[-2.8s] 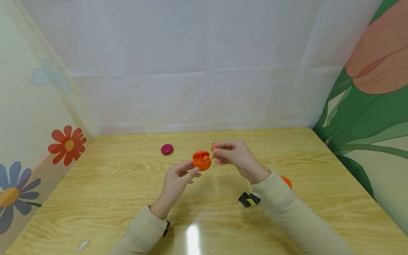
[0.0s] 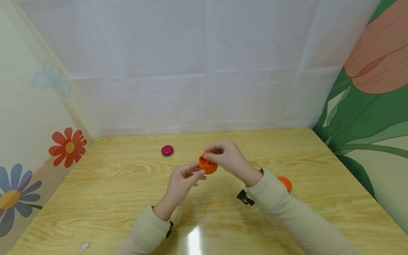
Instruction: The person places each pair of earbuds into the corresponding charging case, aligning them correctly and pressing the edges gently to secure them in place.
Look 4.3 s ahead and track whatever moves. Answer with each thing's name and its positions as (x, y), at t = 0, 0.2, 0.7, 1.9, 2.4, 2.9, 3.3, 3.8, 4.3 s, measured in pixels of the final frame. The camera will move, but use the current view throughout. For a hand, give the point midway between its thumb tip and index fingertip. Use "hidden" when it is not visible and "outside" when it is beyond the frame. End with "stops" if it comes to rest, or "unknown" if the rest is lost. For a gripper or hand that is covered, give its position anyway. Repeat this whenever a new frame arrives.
orange earbud charging case: (208, 166) (208, 166) (208, 165) (211, 161) (217, 156) (233, 155) (243, 156) (254, 156) (261, 157)
left hand: (207, 169) (207, 169) (207, 169) (209, 165) (217, 160) (234, 156) (242, 156) (252, 155) (262, 157)
right hand: (207, 156) (207, 157) (209, 155) (216, 152) (225, 154) (243, 153) (253, 154) (263, 154) (270, 156)

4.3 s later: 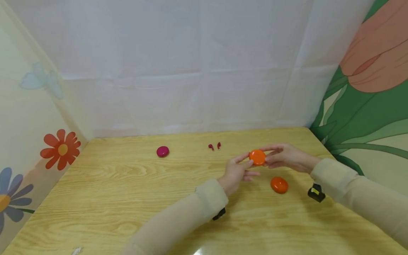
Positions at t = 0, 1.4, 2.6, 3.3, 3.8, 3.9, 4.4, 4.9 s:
orange earbud charging case: (257, 157) (269, 163) stops
left hand: (257, 157) (270, 164) (271, 166) (268, 166) (258, 164) (254, 162) (236, 153) (219, 149)
right hand: (266, 156) (276, 164) (277, 164) (280, 164) (285, 162) (284, 161) (278, 149) (262, 144)

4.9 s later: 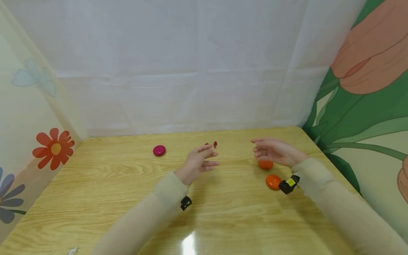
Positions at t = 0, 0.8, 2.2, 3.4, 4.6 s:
left hand: (216, 148) (205, 150) (181, 150) (165, 152) (153, 152)
right hand: (258, 144) (241, 144) (211, 141) (193, 147) (175, 150)

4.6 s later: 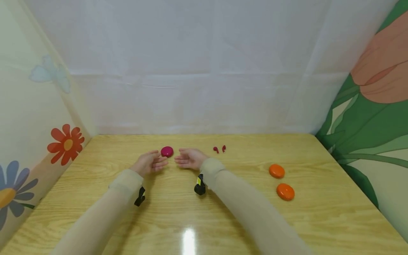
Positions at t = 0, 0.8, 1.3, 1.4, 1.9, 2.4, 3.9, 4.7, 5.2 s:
magenta earbud charging case: (167, 152) (167, 151) (168, 152) (169, 152) (177, 154) (184, 157) (195, 162) (199, 166) (194, 163)
left hand: (160, 153) (165, 153) (167, 154) (167, 155) (173, 156) (181, 160) (195, 166) (200, 169) (194, 167)
right hand: (182, 152) (174, 153) (175, 152) (175, 152) (182, 155) (188, 160) (201, 160) (203, 161) (212, 156)

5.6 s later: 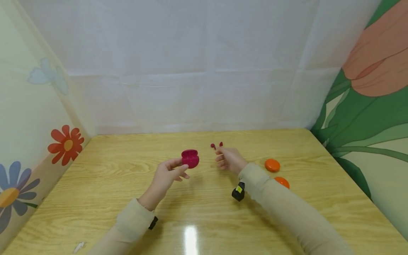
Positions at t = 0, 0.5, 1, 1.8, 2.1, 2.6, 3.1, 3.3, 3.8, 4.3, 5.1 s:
magenta earbud charging case: (190, 159) (189, 160) (188, 161) (190, 163) (191, 163) (190, 162) (191, 162) (190, 163) (192, 162) (193, 160) (198, 160)
magenta earbud: (213, 146) (213, 146) (213, 146) (213, 145) (213, 145) (215, 144) (214, 146) (215, 147) (214, 146) (212, 148) (204, 151)
left hand: (190, 164) (188, 165) (188, 166) (190, 168) (191, 169) (190, 168) (191, 168) (191, 168) (192, 168) (194, 166) (199, 165)
right hand: (219, 151) (221, 147) (217, 147) (216, 149) (217, 150) (218, 149) (219, 149) (219, 150) (217, 151) (215, 153) (208, 157)

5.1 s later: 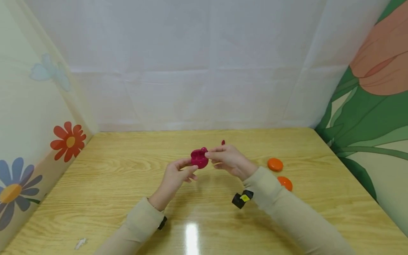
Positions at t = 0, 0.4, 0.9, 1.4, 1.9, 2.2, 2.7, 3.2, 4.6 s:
right hand: (209, 156) (206, 155) (208, 155) (207, 155) (206, 157) (205, 157) (206, 157) (207, 154) (226, 141)

